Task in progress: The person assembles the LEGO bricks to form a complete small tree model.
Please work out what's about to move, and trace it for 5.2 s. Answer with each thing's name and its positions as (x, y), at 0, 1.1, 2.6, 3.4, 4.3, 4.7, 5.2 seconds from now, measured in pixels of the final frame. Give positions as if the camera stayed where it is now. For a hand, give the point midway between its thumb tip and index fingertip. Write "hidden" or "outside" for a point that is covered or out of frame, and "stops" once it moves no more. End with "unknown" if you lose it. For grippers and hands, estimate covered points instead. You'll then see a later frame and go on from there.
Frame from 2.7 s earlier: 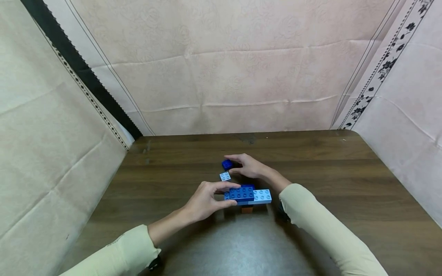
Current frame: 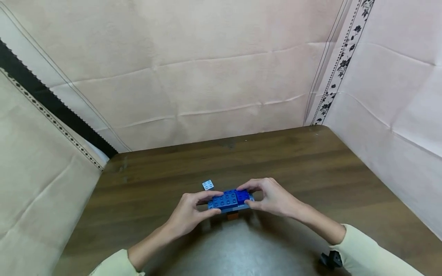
dark blue rectangular brick: hidden hidden hidden (227, 191) (220, 186) (220, 183) (228, 196)
left hand: (221, 204) (221, 204) (216, 192) (221, 195) (216, 187) (215, 185) (224, 196)

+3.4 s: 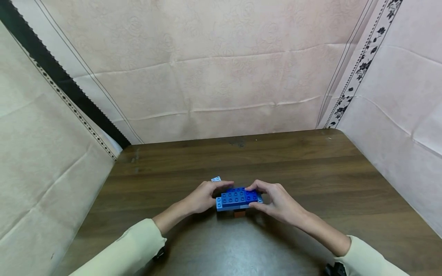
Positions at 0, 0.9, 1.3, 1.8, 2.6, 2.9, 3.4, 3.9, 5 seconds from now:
dark blue rectangular brick: (235, 189) (229, 183) (230, 180) (237, 193) (239, 195) stops
left hand: (229, 192) (225, 183) (224, 181) (233, 192) (233, 195) (232, 195) (232, 195) (232, 195) (214, 180)

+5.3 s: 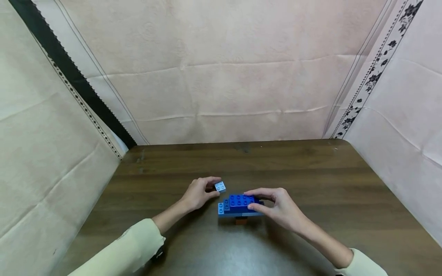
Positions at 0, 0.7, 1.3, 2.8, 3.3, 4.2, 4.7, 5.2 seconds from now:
small light blue square brick: (220, 187) (220, 182) (227, 175) (242, 196) stops
left hand: (219, 186) (219, 181) (225, 176) (239, 196) (240, 198) (239, 197) (232, 202) (225, 206)
right hand: (245, 200) (245, 201) (245, 201) (245, 200) (246, 200) (245, 199) (248, 202) (253, 206)

